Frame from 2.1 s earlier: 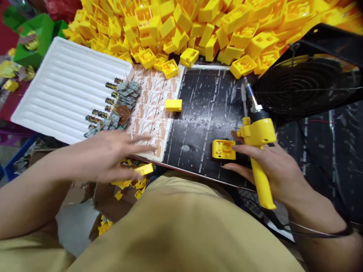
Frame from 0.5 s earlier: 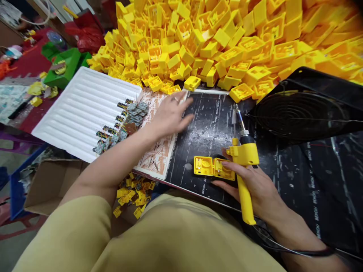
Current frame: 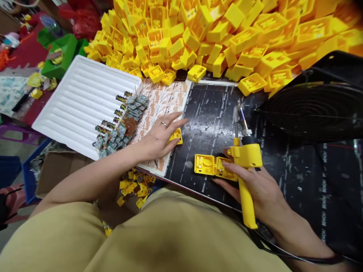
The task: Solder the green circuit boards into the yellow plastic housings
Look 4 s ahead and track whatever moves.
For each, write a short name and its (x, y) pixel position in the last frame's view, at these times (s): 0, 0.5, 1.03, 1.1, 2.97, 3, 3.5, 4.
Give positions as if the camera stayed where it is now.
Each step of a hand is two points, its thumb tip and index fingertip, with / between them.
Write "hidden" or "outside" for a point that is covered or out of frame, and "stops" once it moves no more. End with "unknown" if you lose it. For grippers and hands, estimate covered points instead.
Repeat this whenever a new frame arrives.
yellow soldering gun: (246, 162) (247, 161) (245, 162) (247, 163) (240, 163) (244, 163) (242, 180) (240, 198)
yellow plastic housing: (226, 168) (226, 170) (224, 170) (225, 171) (219, 172) (219, 173) (225, 175) (225, 175)
yellow plastic housing: (176, 136) (182, 155) (185, 167) stops
left hand: (178, 142)/(185, 130) (186, 168)/(201, 155) (144, 111)/(144, 103) (147, 107)/(145, 101) (165, 148)/(163, 144) (164, 148)/(163, 145) (167, 154)/(169, 155) (181, 157)/(180, 157)
right hand: (220, 179)/(222, 165) (223, 175)/(224, 162) (223, 173)/(224, 159) (224, 173)/(226, 159) (214, 175)/(212, 169) (217, 176)/(216, 172) unknown

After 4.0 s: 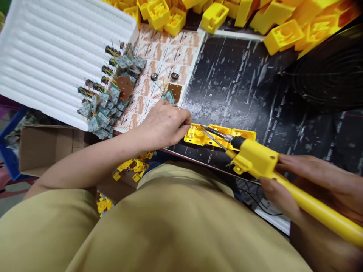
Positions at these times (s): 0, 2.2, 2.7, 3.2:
yellow soldering gun: (261, 162) (241, 169) (266, 144) (292, 119)
left hand: (187, 125)/(184, 127) (185, 134)/(180, 138) (186, 132)/(181, 135) (197, 144)/(212, 131)
right hand: (255, 175)/(268, 155) (250, 194)/(251, 185) unknown

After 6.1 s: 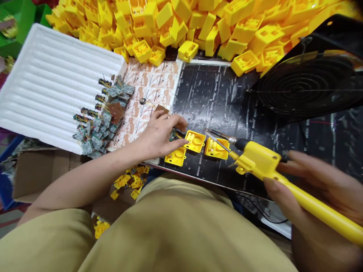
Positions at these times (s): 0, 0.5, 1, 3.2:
yellow soldering gun: hidden (254, 162) (242, 168) hidden
yellow plastic housing: (195, 141) (193, 140) (195, 141) (194, 149)
yellow plastic housing: (176, 156) (176, 156) (176, 156) (182, 165)
left hand: (186, 138)/(186, 128) (176, 132)/(175, 135) (185, 132)/(182, 136) (196, 167)/(202, 143)

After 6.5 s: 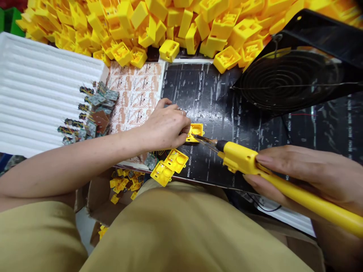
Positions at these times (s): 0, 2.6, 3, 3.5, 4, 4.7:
yellow soldering gun: (244, 160) (231, 163) (217, 158) (223, 167) (225, 166) (217, 157)
yellow plastic housing: (195, 133) (184, 136) stops
left hand: (184, 132)/(180, 135) (174, 126)/(175, 128) (175, 126)/(175, 127) (175, 132)/(174, 131) (172, 131)/(173, 132) (176, 126)/(173, 127)
right hand: (245, 174)/(254, 170) (234, 180)/(244, 166) (216, 171)/(221, 175) (232, 182)/(233, 183) (226, 184)/(234, 185) (226, 173)/(228, 174)

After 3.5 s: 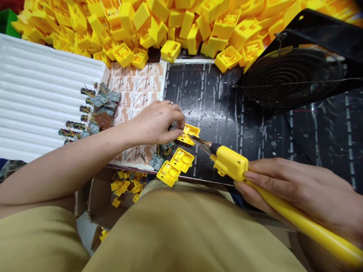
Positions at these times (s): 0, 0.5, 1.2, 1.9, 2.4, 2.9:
yellow soldering gun: (233, 165) (235, 163) (226, 154) (233, 154) (238, 140) (244, 124)
right hand: (243, 178)/(244, 180) (237, 181)/(246, 181) (236, 170)/(238, 172) (237, 167)/(240, 169) unknown

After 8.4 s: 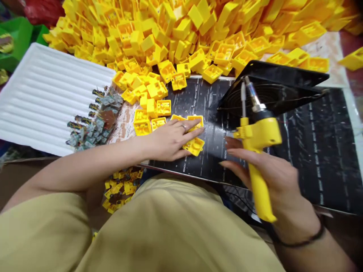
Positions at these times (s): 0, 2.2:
yellow plastic housing: (195, 122) (183, 155)
yellow plastic housing: (178, 120) (168, 155)
left hand: (189, 144)/(199, 123) (147, 120)/(154, 104)

